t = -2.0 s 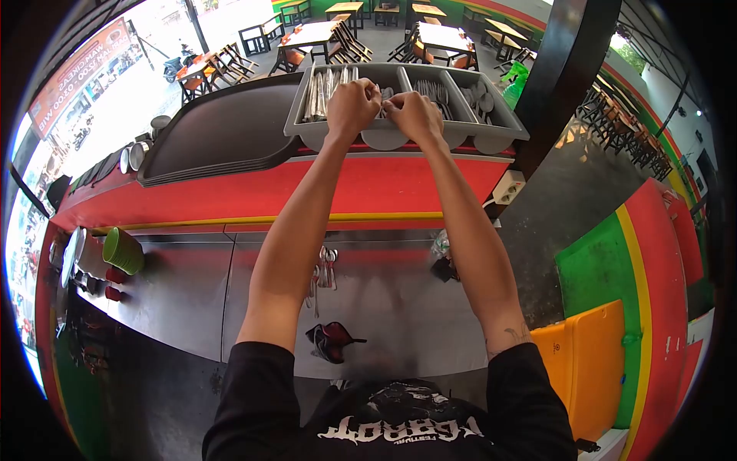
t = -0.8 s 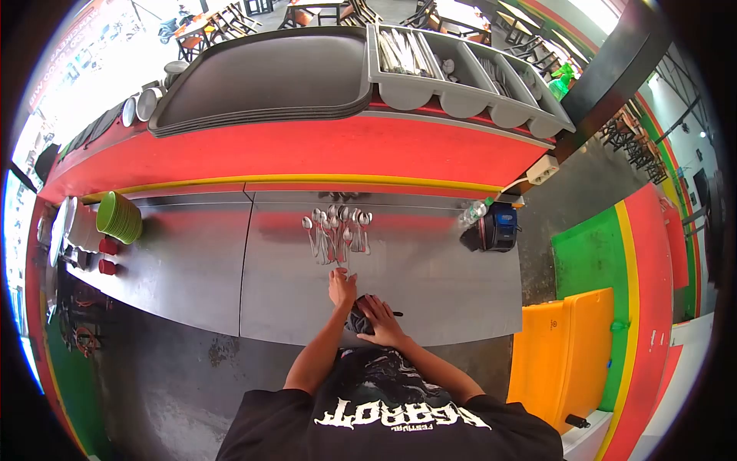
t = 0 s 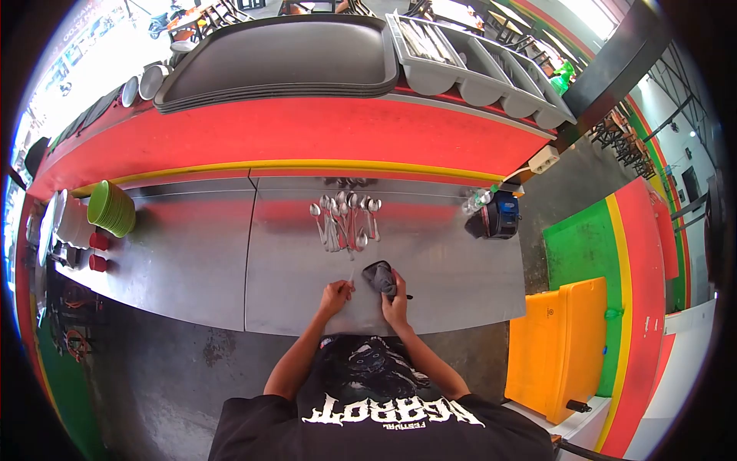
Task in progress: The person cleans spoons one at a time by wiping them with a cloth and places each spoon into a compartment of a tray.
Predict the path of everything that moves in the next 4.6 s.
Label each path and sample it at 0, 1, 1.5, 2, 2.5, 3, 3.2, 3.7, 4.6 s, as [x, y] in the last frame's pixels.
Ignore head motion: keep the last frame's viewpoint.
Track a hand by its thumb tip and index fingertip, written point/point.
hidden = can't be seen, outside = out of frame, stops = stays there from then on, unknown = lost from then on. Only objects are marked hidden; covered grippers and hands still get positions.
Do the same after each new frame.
red and black cloth: [381, 278] [372, 286] [406, 278] [375, 306] [398, 285] [413, 274] [383, 306] [381, 293] [445, 246]
metal spoon: [357, 258] [369, 290] [381, 294] [368, 280] [382, 303] [384, 289] [385, 288] [391, 273] [386, 287]
left hand: [351, 283]/[352, 290] [358, 311]/[355, 318] [364, 315]/[361, 323] [364, 307]/[363, 312] [374, 326]/[369, 327] [370, 317]/[369, 326] [369, 310]/[369, 326] [371, 304]/[377, 316] [363, 311]/[360, 320]
right hand: [382, 292]/[392, 271] [372, 297]/[376, 281] [411, 275]/[422, 269] [371, 312]/[379, 301] [393, 282]/[406, 279] [422, 266]/[422, 266] [395, 299]/[387, 294] [379, 291]/[380, 285] [465, 242]/[457, 236]

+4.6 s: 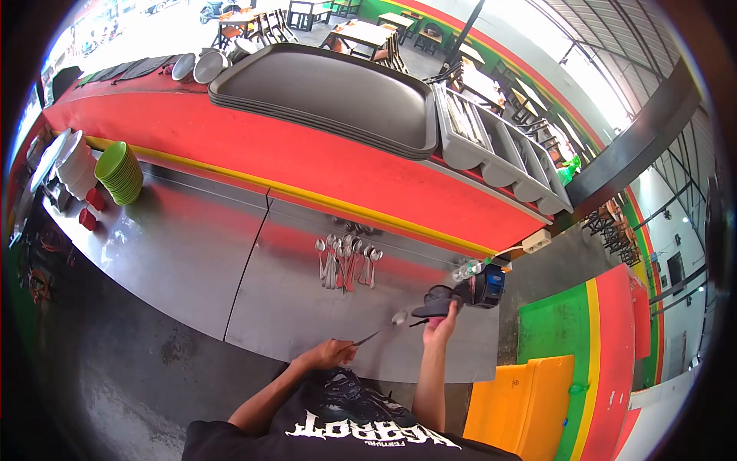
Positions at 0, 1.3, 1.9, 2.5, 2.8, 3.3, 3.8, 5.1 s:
red and black cloth: [436, 304] [384, 324] [375, 327] [375, 327] [375, 327] [375, 327] [375, 327] [374, 334]
metal spoon: [379, 331] [391, 326] [412, 302] [436, 280] [494, 232] [531, 130] [517, 144] hidden
left hand: [354, 348]/[348, 356] [361, 344]/[353, 353] [383, 330]/[379, 345] [422, 318]/[419, 319] [477, 271]/[473, 272] [522, 157]/[514, 154] [514, 156]/[504, 152] [347, 283]/[338, 272]
right hand: [457, 303]/[449, 297] [386, 321]/[392, 318] [403, 325]/[388, 316] [429, 306]/[425, 301] [490, 260]/[486, 254] [524, 147]/[522, 145] [516, 147]/[514, 147] [363, 350]/[374, 326]

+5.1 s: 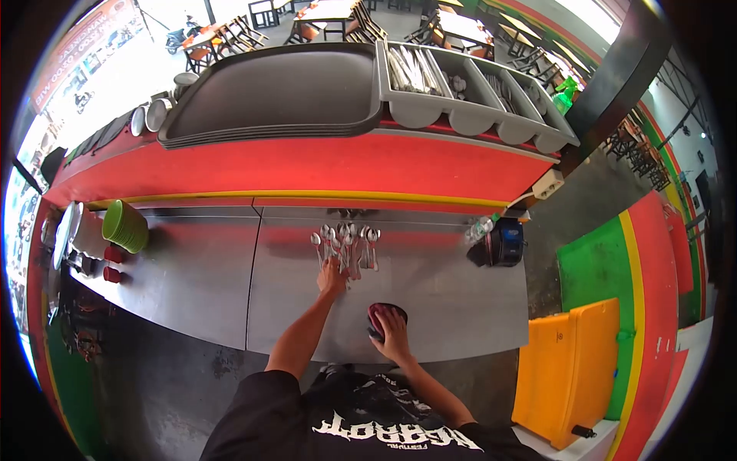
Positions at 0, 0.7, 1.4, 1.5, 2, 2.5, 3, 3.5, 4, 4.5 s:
red and black cloth: [385, 318] [388, 329] [372, 330] [381, 327] [438, 324] [381, 340] [400, 326] [437, 330] [387, 328] [395, 326]
metal spoon: hidden [329, 270] [376, 316] [378, 319] [393, 336] [392, 318] [379, 334] [393, 333] [398, 333] [392, 329]
left hand: [347, 271]/[336, 262] [334, 286]/[335, 284] [359, 326]/[361, 327] [360, 331]/[362, 331] [370, 347]/[374, 345] [368, 331]/[373, 329] [372, 339]/[373, 338] [370, 345]/[374, 344] [372, 343]/[379, 350] [372, 346]/[376, 350]
right hand: [372, 337]/[377, 312] [381, 339]/[395, 321] [365, 335]/[375, 321] [374, 330]/[384, 318] [438, 318]/[445, 316] [378, 339]/[386, 329] [393, 325]/[404, 321] [441, 321]/[445, 321] [392, 338]/[392, 329] [394, 324]/[398, 322]

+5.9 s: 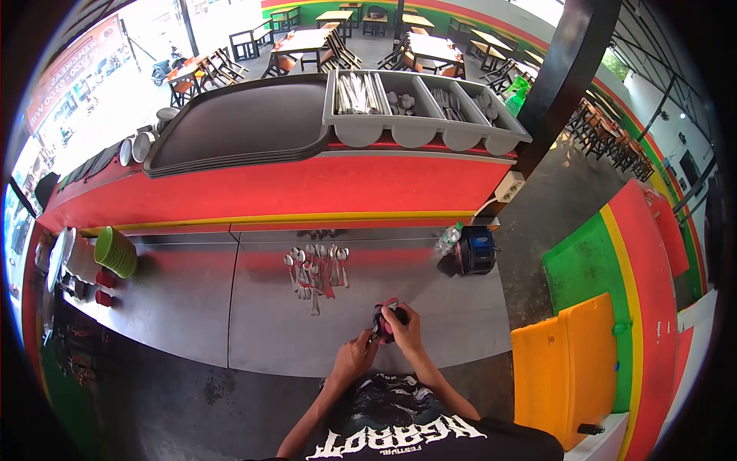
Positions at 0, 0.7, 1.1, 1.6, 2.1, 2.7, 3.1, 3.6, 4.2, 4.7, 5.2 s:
red and black cloth: [387, 319] [393, 311] [392, 306] [410, 295] [389, 311] [374, 317] [374, 317] [374, 317] [374, 317] [374, 317] [371, 310]
metal spoon: [377, 330] [374, 320] [377, 317] [386, 312] [368, 289] [400, 199] [413, 76] [408, 89] hidden hidden hidden
left hand: [373, 341]/[372, 334] [365, 330]/[365, 332] [372, 326]/[375, 331] [371, 328]/[375, 337] [365, 310]/[376, 317] [399, 242]/[398, 243] [417, 103]/[407, 108] [412, 106]/[406, 102] [401, 126]/[401, 118] [327, 295]/[323, 299] [331, 300]/[320, 299]
right hand: [385, 308]/[389, 317] [417, 288]/[411, 290] [388, 305]/[393, 297] [413, 288]/[420, 284] [395, 304]/[397, 296] [407, 222]/[402, 220] [414, 91]/[412, 90] [408, 95]/[412, 97] [417, 92]/[418, 95] [361, 309]/[367, 291] [360, 316]/[367, 295]

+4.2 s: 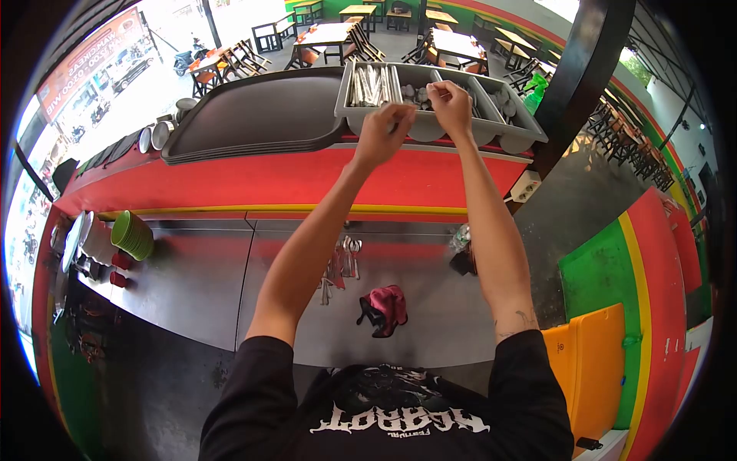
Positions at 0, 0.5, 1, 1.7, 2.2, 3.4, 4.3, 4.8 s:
red and black cloth: [385, 310] [385, 310] [380, 304] [376, 312] [375, 312] [331, 323] [367, 323] [362, 323]
metal spoon: hidden hidden hidden [323, 282] [317, 280] [339, 297] [333, 306] [340, 308]
left hand: [411, 119]/[411, 112] [337, 286]/[333, 289] [340, 290]/[329, 289] [315, 297]/[312, 300] [302, 291]/[306, 296] [317, 331]/[322, 329] [315, 332]/[325, 326] [322, 333]/[325, 336]
right hand: [429, 86]/[431, 89] [368, 301]/[376, 284] [368, 308]/[376, 288] [366, 311]/[375, 296] [366, 312]/[376, 298] [328, 329]/[319, 308] [362, 310]/[359, 308] [335, 317]/[339, 317]

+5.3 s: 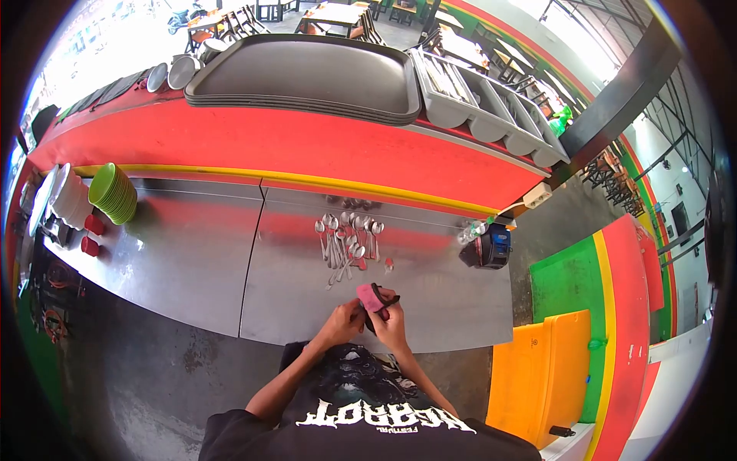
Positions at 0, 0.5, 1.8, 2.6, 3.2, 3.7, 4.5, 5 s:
red and black cloth: [373, 301] [405, 283] [375, 292] [375, 292] [375, 292] [375, 292] [369, 292] [380, 283]
metal spoon: [378, 280] [375, 311] [450, 255] [512, 99] [502, 110] hidden hidden hidden
left hand: [366, 312]/[365, 315] [362, 326]/[364, 327] [438, 295]/[433, 295] [512, 121]/[501, 123] [510, 105]/[501, 104] [373, 281]/[372, 285] [337, 282]/[331, 282] [334, 290]/[336, 293]
right hand: [369, 306]/[372, 293] [399, 281]/[404, 277] [437, 276]/[430, 270] [507, 108]/[507, 107] [508, 106]/[507, 108] [490, 209]/[486, 206] [371, 306]/[380, 291] [379, 291]/[386, 282]

